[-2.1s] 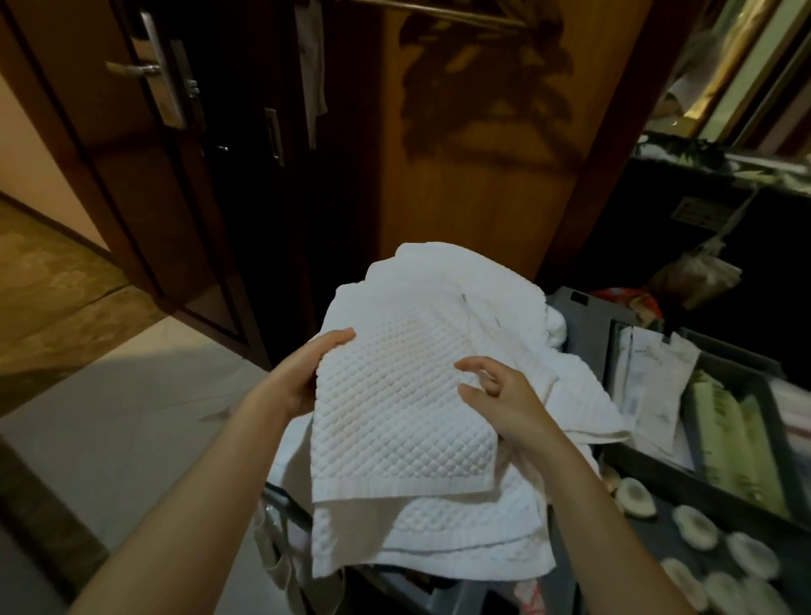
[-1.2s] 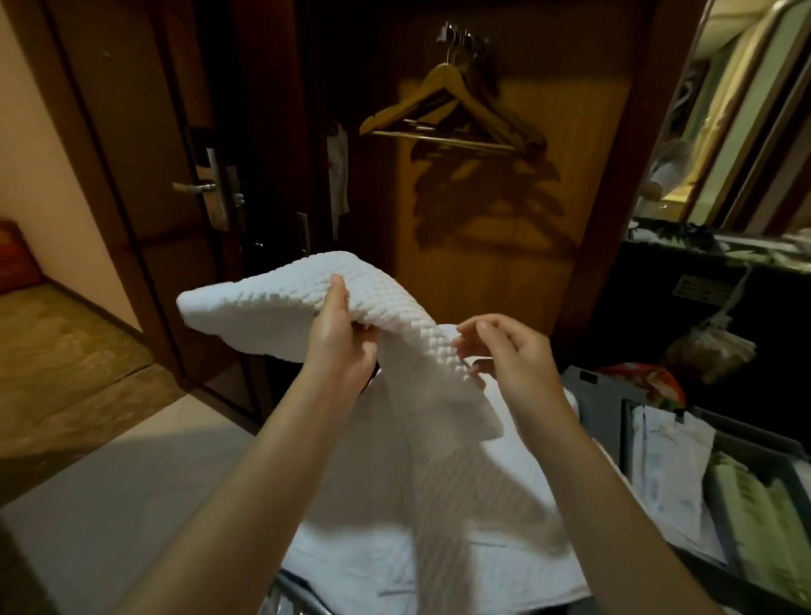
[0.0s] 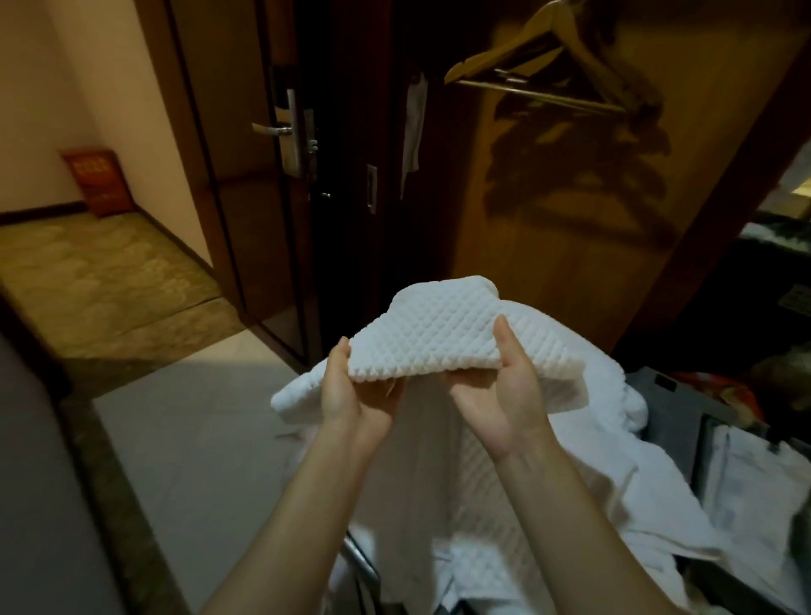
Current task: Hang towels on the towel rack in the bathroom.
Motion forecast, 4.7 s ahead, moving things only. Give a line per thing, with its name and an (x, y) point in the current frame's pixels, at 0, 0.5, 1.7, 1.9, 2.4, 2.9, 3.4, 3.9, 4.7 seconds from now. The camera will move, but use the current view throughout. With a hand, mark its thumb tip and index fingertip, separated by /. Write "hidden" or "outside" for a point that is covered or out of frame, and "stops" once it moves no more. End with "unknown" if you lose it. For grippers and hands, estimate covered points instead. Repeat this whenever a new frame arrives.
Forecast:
white quilted towel: (433, 340) (376, 441) hidden hidden hidden hidden hidden hidden hidden
left hand: (352, 336)/(380, 330) (322, 476)/(283, 443) unknown
right hand: (490, 316)/(462, 303) (479, 380)/(448, 375) unknown

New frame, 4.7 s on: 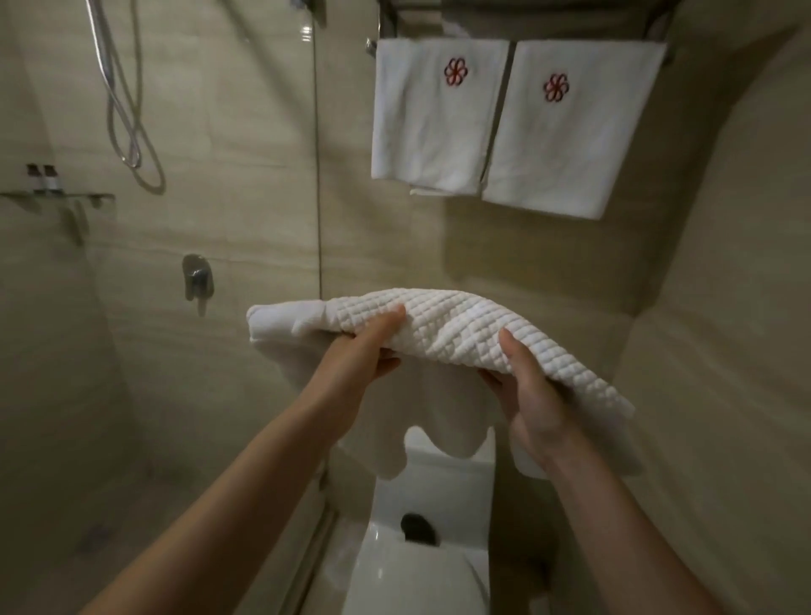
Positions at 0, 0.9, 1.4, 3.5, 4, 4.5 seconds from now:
white quilted towel: (444, 345) (502, 24) outside outside outside outside
left hand: (404, 306)/(407, 305) (460, 18)/(473, 40) (564, 10)/outside unknown
right hand: (491, 329)/(475, 326) outside outside outside unknown

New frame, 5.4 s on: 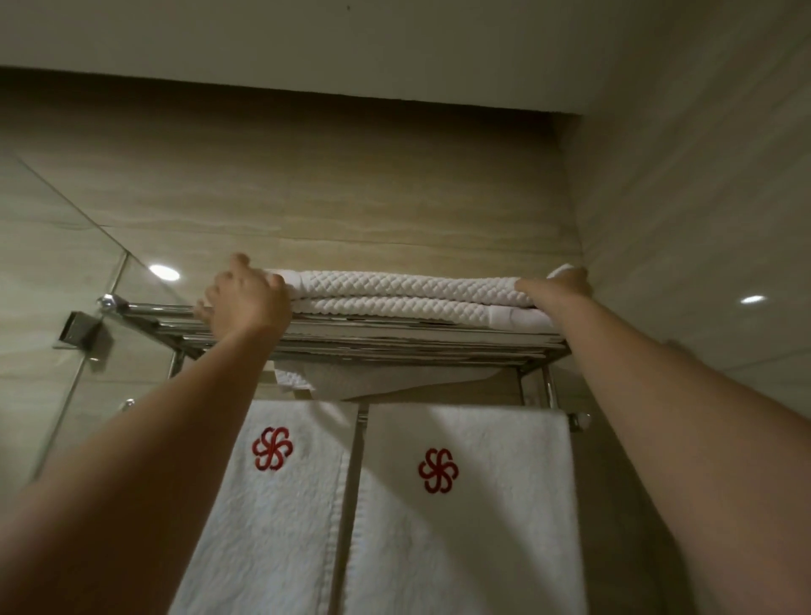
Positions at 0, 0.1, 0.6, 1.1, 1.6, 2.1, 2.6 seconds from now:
white quilted towel: (408, 285) (413, 285) (418, 288) (425, 289) (413, 287) (411, 281) (415, 290)
left hand: (270, 273)/(249, 265) (292, 267)/(281, 255) (363, 287)/(348, 291) (378, 326)/(346, 290) (375, 308)/(351, 281) (334, 303)/(319, 285) (342, 308)/(329, 292)
right hand: (518, 279)/(566, 268) (528, 286)/(587, 261) (535, 287)/(534, 285) (535, 298)/(548, 294) (442, 310)/(451, 278) (458, 304)/(469, 291) (464, 320)/(473, 290)

